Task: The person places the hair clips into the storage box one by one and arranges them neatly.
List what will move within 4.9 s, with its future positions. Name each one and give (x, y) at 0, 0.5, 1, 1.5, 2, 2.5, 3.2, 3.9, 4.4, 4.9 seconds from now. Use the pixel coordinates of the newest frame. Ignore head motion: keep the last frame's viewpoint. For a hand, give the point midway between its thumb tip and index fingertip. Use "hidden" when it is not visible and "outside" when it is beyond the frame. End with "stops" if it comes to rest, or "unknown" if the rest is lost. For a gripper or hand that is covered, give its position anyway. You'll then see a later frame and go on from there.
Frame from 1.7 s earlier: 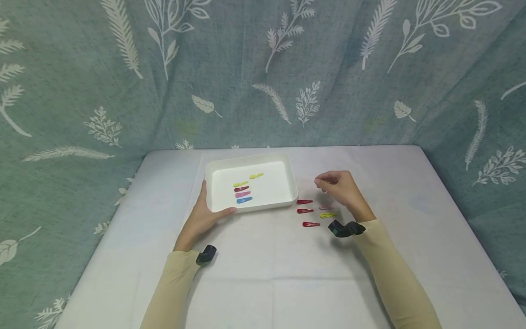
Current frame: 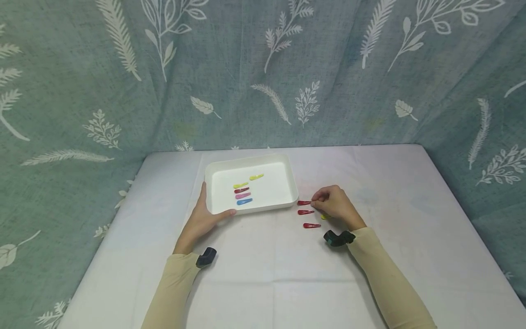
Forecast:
dark red hair clip: (305, 203) (305, 203) (308, 205) (313, 200) (313, 195) (303, 186) (285, 175) (271, 172) (265, 173) (262, 174)
right hand: (302, 203) (303, 204) (304, 201) (308, 196) (309, 192) (300, 182) (282, 172) (267, 171) (261, 171) (259, 171)

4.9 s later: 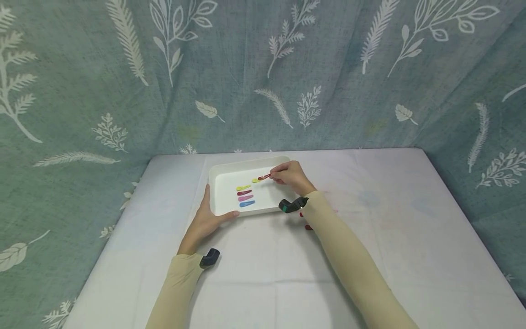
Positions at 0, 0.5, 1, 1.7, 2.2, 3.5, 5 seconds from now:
right hand: (261, 174) (258, 176) (257, 178) (256, 181) (256, 182) (258, 173) (311, 180)

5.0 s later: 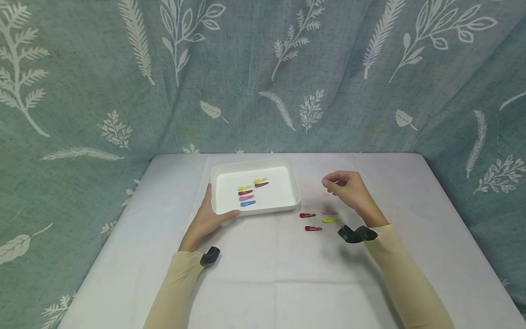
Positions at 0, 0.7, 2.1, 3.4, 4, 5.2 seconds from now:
light pink hair clip: (330, 213) (330, 213) (328, 213) (328, 211) (329, 205) (297, 186)
right hand: (313, 182) (324, 199) (323, 215) (325, 213) (324, 202) (293, 184)

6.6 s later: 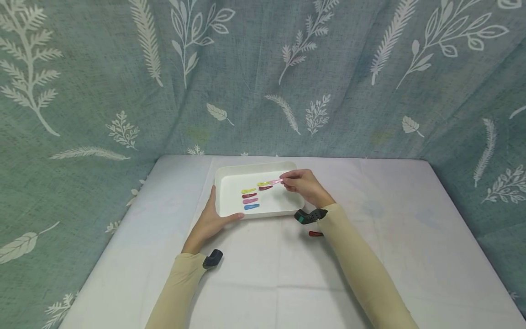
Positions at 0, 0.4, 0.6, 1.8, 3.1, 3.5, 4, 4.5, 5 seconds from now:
light pink hair clip: (275, 181) (272, 182) (270, 183) (267, 191) stops
right hand: (272, 179) (268, 181) (266, 182) (262, 188) (263, 189) (263, 191) (263, 191) (263, 190) (268, 179)

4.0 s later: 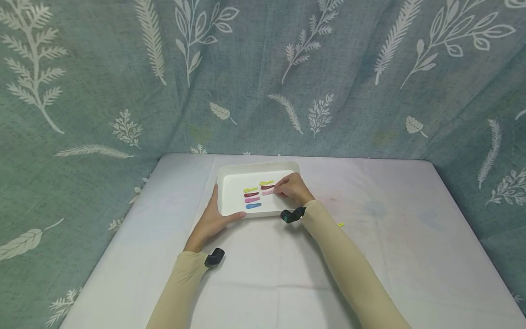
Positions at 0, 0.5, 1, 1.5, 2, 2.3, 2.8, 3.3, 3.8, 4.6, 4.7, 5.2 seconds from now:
right hand: (265, 190) (265, 189) (270, 178) (289, 179) (305, 189) (310, 195) (309, 207) (309, 213) (309, 217) (310, 220) (311, 220) (311, 216)

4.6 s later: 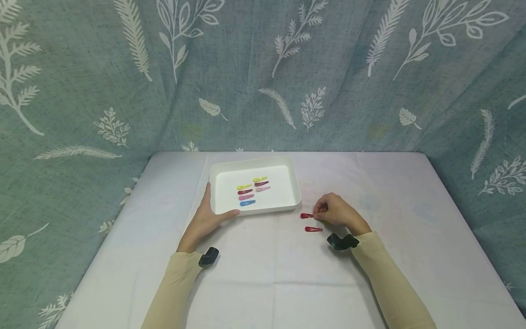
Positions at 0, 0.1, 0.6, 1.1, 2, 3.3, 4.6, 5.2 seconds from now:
red hair clip: (307, 216) (307, 216) (308, 215) (309, 209) (298, 195) (274, 184) (264, 190) (263, 194)
right hand: (304, 217) (305, 217) (305, 212) (305, 206) (295, 194) (270, 183) (260, 188) (260, 191)

